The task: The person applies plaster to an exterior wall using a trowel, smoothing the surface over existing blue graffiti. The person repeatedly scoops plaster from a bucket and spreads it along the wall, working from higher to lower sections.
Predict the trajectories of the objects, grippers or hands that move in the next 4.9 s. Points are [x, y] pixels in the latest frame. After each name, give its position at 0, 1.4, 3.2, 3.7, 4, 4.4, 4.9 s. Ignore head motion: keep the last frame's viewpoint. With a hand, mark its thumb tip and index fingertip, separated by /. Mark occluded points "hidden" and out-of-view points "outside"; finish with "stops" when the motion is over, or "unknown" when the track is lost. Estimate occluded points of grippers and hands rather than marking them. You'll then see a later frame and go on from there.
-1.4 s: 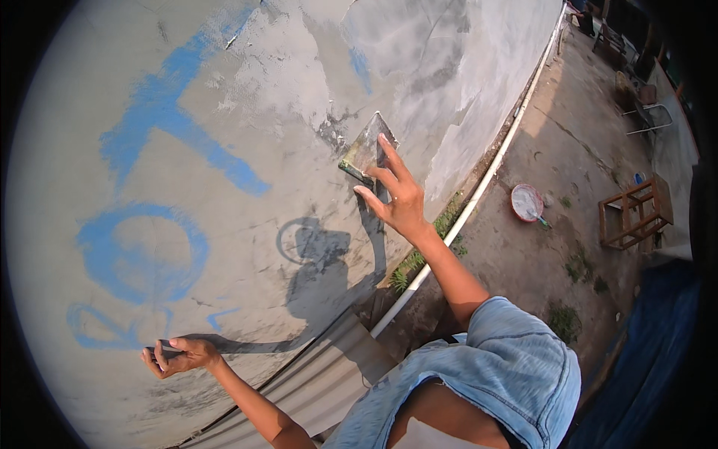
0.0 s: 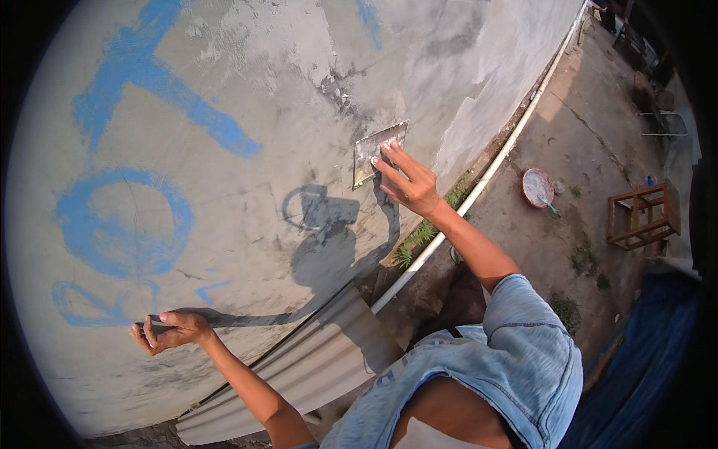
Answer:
flat rectangular metal plastering trowel: [377, 153] [422, 114] [202, 39] outside [292, 178] outside outside
left hand: [157, 315]/[144, 319] [158, 308]/[144, 313] [165, 304]/[155, 303] stops
right hand: [383, 181]/[373, 161] [417, 140]/[418, 111] [281, 32]/[208, 11] outside [337, 170]/[293, 167] outside outside

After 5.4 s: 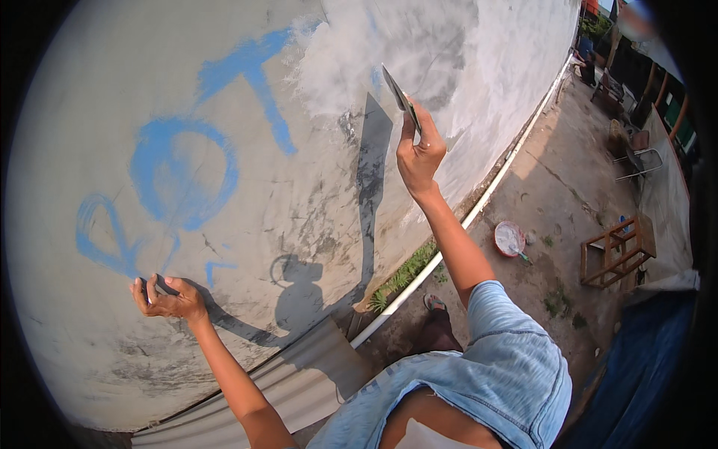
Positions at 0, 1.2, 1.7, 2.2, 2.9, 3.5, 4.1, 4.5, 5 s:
flat rectangular metal plastering trowel: [401, 98] [335, 169] [317, 167] [359, 146] [338, 200] [405, 143] [423, 116] [366, 136] [320, 194]
right hand: [401, 129]/[396, 99] [370, 180]/[352, 157] [351, 188]/[326, 162] [372, 180]/[361, 146] [348, 223]/[338, 196] [405, 170]/[404, 143] [417, 138]/[423, 117] [384, 163]/[383, 138] [352, 210]/[341, 184]

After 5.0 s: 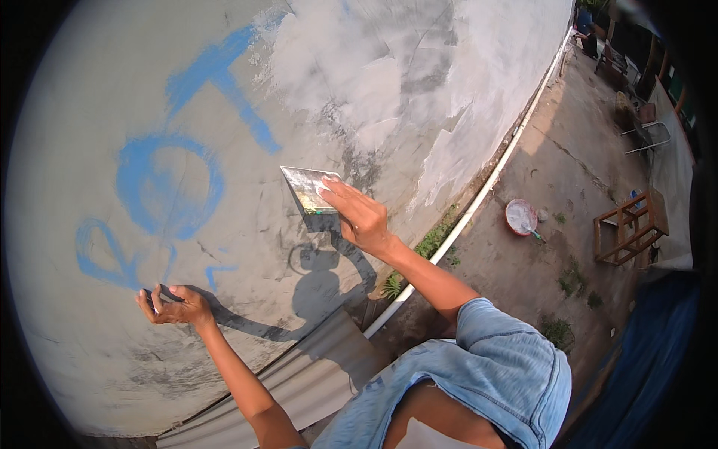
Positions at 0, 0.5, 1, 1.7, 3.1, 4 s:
flat rectangular metal plastering trowel: [312, 190] [325, 186] [426, 136] [345, 171] [428, 150] [450, 115]
left hand: [167, 285]/[156, 285] [167, 288]/[156, 287] [169, 285]/[156, 285] [166, 288]/[154, 288] [161, 292]/[145, 293] [163, 287]/[139, 296]
right hand: [348, 203]/[331, 179] [338, 210]/[325, 185] [427, 149]/[433, 140] [364, 192]/[359, 166] [428, 173]/[430, 152] [444, 130]/[448, 116]

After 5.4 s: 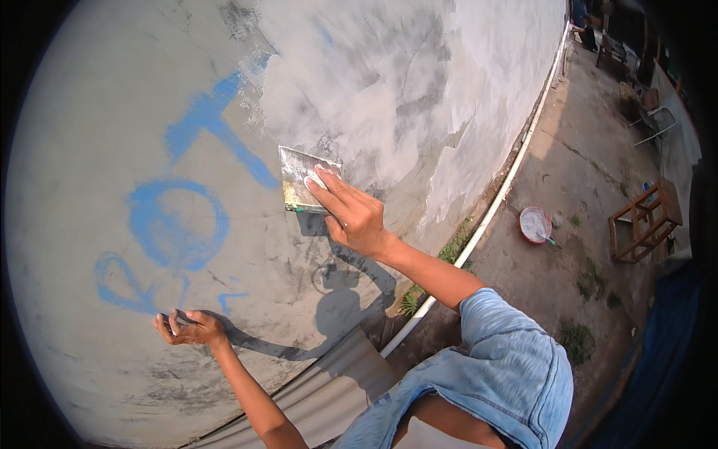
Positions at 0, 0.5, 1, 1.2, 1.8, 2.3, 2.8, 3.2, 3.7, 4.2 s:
flat rectangular metal plastering trowel: [307, 180] [444, 14] [201, 70] outside outside outside hidden outside hidden outside
left hand: [184, 311]/[172, 310] [187, 309]/[178, 307] [189, 306]/[176, 305] [188, 306]/[178, 303] [191, 303]/[181, 300] [194, 301]/[184, 299] [192, 303]/[181, 302] [189, 312]/[178, 308] [122, 309]/[111, 313] [83, 295]/[73, 303]
right hand: [337, 206]/[312, 180] [445, 22]/[449, 17] [251, 95]/[208, 68] outside outside outside unknown

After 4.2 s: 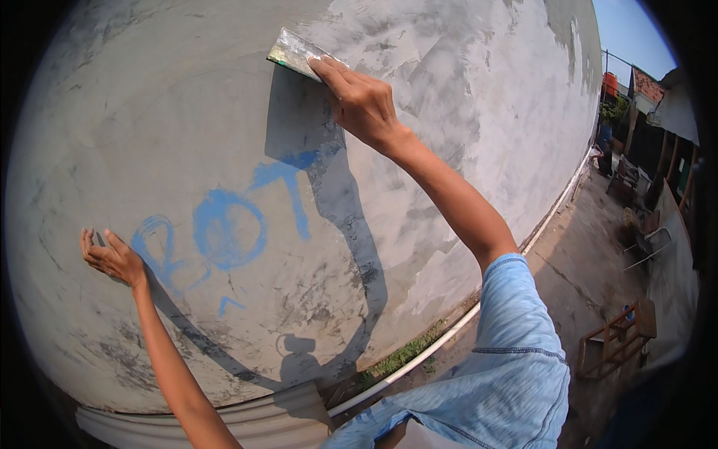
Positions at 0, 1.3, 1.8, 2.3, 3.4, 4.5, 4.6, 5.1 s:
flat rectangular metal plastering trowel: [301, 56] outside [222, 30] [376, 22] [477, 13] [300, 94] [277, 138] [366, 61]
right hand: [335, 77]/[314, 62] outside [272, 51]/[251, 31] [377, 52]/[378, 33] [478, 20]/[478, 17] [314, 134]/[311, 103] [311, 159]/[297, 134] [377, 90]/[374, 69]

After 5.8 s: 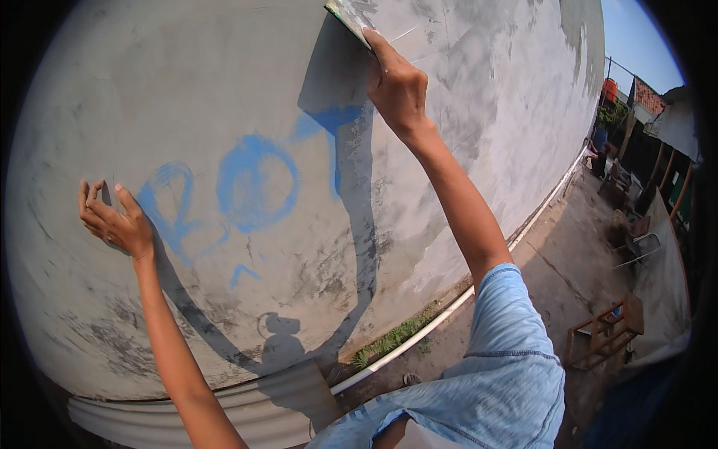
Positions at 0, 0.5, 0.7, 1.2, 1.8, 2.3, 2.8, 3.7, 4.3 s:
flat rectangular metal plastering trowel: [353, 20] [389, 23] [351, 54] [421, 31] [411, 10] [371, 1] outside outside outside
right hand: [382, 50]/[373, 30] [399, 59]/[396, 34] [396, 73]/[388, 51] [424, 52]/[421, 31] [412, 20]/[411, 6] [369, 15]/[372, 1] outside outside [303, 13]/outside

